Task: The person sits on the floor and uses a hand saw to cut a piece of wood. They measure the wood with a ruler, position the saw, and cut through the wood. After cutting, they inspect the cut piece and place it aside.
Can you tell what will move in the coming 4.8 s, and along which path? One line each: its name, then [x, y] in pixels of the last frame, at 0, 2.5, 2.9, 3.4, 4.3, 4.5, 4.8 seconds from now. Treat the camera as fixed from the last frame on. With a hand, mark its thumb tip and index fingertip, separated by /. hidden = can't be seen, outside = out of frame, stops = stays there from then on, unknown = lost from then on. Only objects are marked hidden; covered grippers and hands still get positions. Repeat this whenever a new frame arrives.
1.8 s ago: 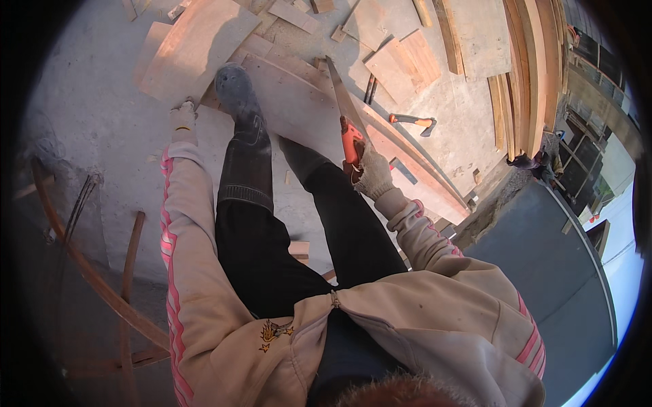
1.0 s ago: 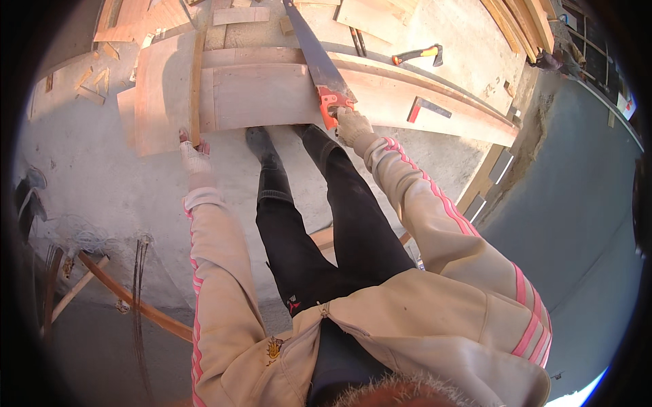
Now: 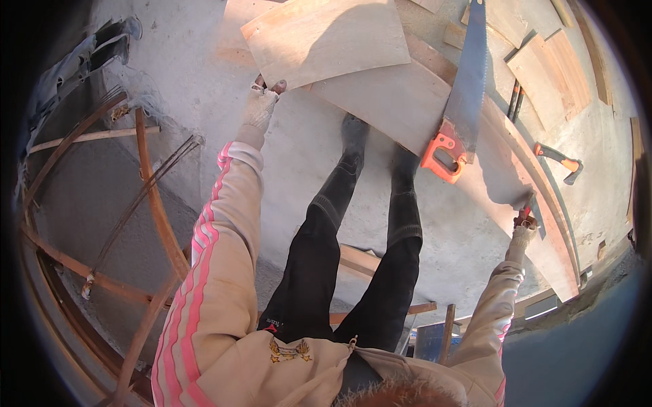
steel try square with red handle: [529, 207] [320, 29] [411, 92] [455, 226] [411, 207] [410, 189] [409, 199]
plywood offcut with attached wood block: [326, 41] [327, 42] [336, 51] outside outside stops
left hand: [286, 84]/[274, 70] [271, 56]/[264, 51] [275, 75]/[279, 73] [251, 15]/[257, 14] [344, 162]/[349, 149] [420, 205]/[424, 192] [428, 161]/[434, 167]
right hand: [521, 209]/[519, 216] [374, 61]/[411, 58] [424, 159]/[428, 172] [451, 266]/[447, 280] [416, 245]/[410, 258] [422, 233]/[422, 240] [455, 233]/[456, 237]

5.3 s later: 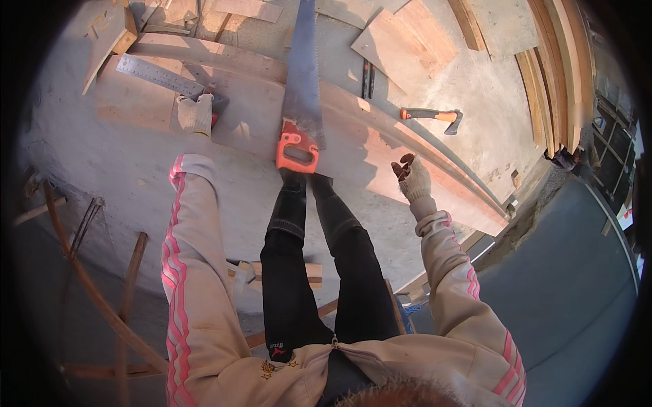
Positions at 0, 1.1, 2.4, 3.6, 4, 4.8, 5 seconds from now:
steel try square with red handle: [171, 80] [192, 79] [196, 52] stops
plywood offcut with attached wood block: [107, 41] hidden [109, 41] hidden outside stops
reddish plywood panel with nail holes: [391, 51] [421, 44] [227, 88] [228, 103] [209, 82] [234, 89] [234, 95]
reddish plywood panel: [427, 35] hidden hidden hidden [413, 35] [419, 32] [427, 26]
left hand: [211, 89]/[201, 93] [230, 88]/[210, 80] [103, 66]/[117, 63] [209, 158]/[207, 150] [232, 124]/[213, 119] [234, 138]/[203, 143] [225, 137]/[191, 149]
right hand: [398, 165]/[406, 164] [448, 41]/[452, 38] [247, 14]/[244, 6] outside [437, 76]/[439, 74] [408, 31]/[416, 25] outside

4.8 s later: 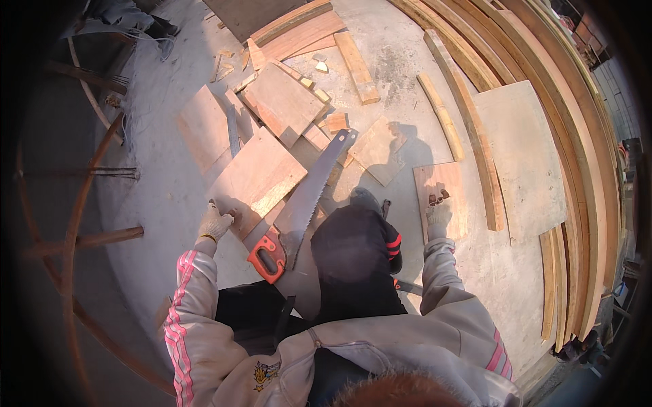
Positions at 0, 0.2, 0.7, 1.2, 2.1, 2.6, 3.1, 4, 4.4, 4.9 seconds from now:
steel try square with red handle: [233, 130] [233, 130] [233, 130] [233, 130] [233, 130] [238, 146] [388, 181] [433, 182] stops
reddish plywood panel with nail holes: [257, 181] [256, 186] [270, 182] [225, 191] [192, 223] [140, 229] [149, 216] [179, 218] [188, 213] [188, 213]
thick wooden batten: [357, 67] [357, 67] [373, 55] [235, 137] [190, 211] [145, 226] [157, 213] [179, 207] [175, 220] [168, 201]
left hand: [233, 215]/[212, 202] [229, 211]/[204, 200] [219, 194]/[215, 199] [174, 193]/[181, 189] [146, 223]/[147, 226] [109, 254]/[114, 255] [109, 239]/[114, 234] [126, 224]/[135, 220] [141, 228]/[152, 226] [142, 244]/[153, 238]
right hand: [428, 194]/[438, 189] [387, 129]/[401, 125] [375, 90]/[381, 94] [329, 166]/[319, 128] [255, 186]/[248, 165] [247, 185]/[243, 174] [372, 198]/[376, 185] [287, 207]/[294, 185] [227, 213]/[217, 190] [193, 154]/[200, 131]

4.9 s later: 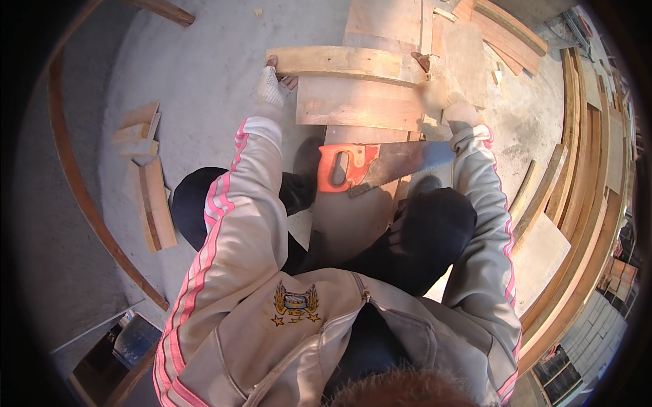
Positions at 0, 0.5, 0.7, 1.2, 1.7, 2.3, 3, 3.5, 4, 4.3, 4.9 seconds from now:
reddish plywood panel with nail holes: [359, 97] [363, 96] [357, 95] [368, 103] [388, 69] [357, 39] [339, 1] [388, 63] [358, 103] [362, 91] [373, 86]
thick wooden batten: [346, 63] [350, 59] [342, 58] [350, 60] [381, 94] [383, 65] [406, 64] [422, 93] [403, 50] [396, 46] [391, 43]
left hand: [271, 56]/[276, 59] [273, 58]/[275, 61] [267, 61]/[271, 64] [272, 58]/[284, 61] [324, 44]/[306, 24] [373, 64]/[336, 21] outside/[364, 3] [388, 28]/outside [318, 54]/outside [312, 23]/[298, 15] [324, 52]/[316, 61]
right hand: [427, 86]/[439, 75] [430, 78]/[447, 75] [415, 65]/[437, 64] [428, 66]/[426, 58] [450, 126]/[472, 85] [436, 46]/[479, 7] [385, 77]/[439, 14] [393, 99]/[433, 31] [409, 103]/[414, 34] [390, 41]/[392, 18] [434, 65]/[445, 58]

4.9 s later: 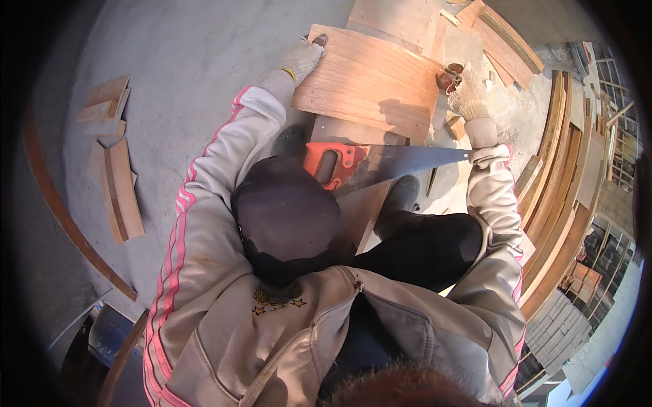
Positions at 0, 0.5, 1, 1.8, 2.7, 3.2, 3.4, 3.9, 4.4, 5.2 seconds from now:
reddish plywood panel with nail holes: [369, 83] [367, 79] [364, 79] [362, 79] [385, 85] [380, 83] [379, 81] [379, 84] [357, 70] [340, 91]
thick wooden batten: [397, 43] [452, 83] [320, 49] [317, 49] [454, 83] [454, 84] [449, 81] [451, 79] [531, 67] [343, 34]
left hand: [322, 39]/[310, 46] [322, 45]/[308, 34] [299, 57]/[309, 58] [311, 55]/[312, 52] [314, 48]/[305, 38] [315, 45]/[306, 36] [321, 47]/[310, 37] [315, 46]/[308, 45] [281, 36]/[283, 41] [261, 27]/[261, 36]
right hand: [437, 74]/[448, 67] [430, 91]/[446, 78] [437, 87]/[452, 73] [435, 85]/[451, 73] [428, 104]/[436, 91] [447, 94]/[460, 89] [447, 101]/[461, 96] [461, 84]/[458, 80] [554, 83]/[569, 77] [350, 39]/[355, 21]

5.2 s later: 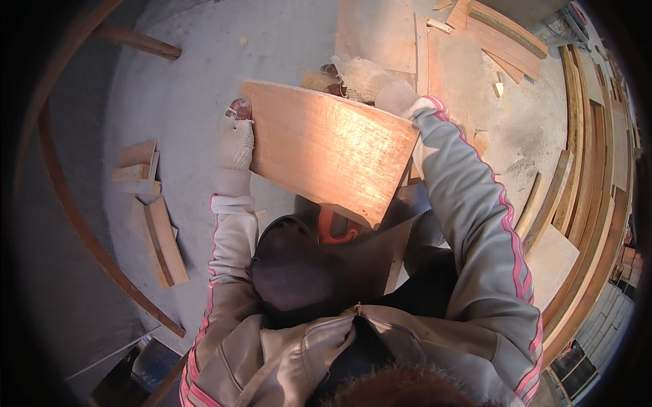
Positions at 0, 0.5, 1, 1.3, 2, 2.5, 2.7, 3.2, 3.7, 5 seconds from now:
reddish plywood panel with nail holes: [328, 148] [344, 125] [348, 127] [355, 130] [367, 134] [346, 139] [346, 139] [346, 139] [346, 139] hidden
thick wooden batten: [324, 81] [438, 137] [430, 161] [429, 164] hidden hidden hidden hidden hidden hidden
left hand: [240, 101]/[247, 105] [282, 82]/[279, 88] [304, 84]/[298, 78] [310, 88]/[298, 75] [309, 111]/[296, 102] [258, 103]/[259, 99] [232, 202]/[229, 201] [197, 346]/[207, 343] unknown
right hand: [332, 85]/[333, 63] [426, 105]/[421, 98] [429, 125]/[431, 114] [427, 134]/[433, 115] [428, 127]/[436, 106] [390, 79]/[389, 63] [337, 61]/[335, 49] [178, 1]/[199, 22] unknown

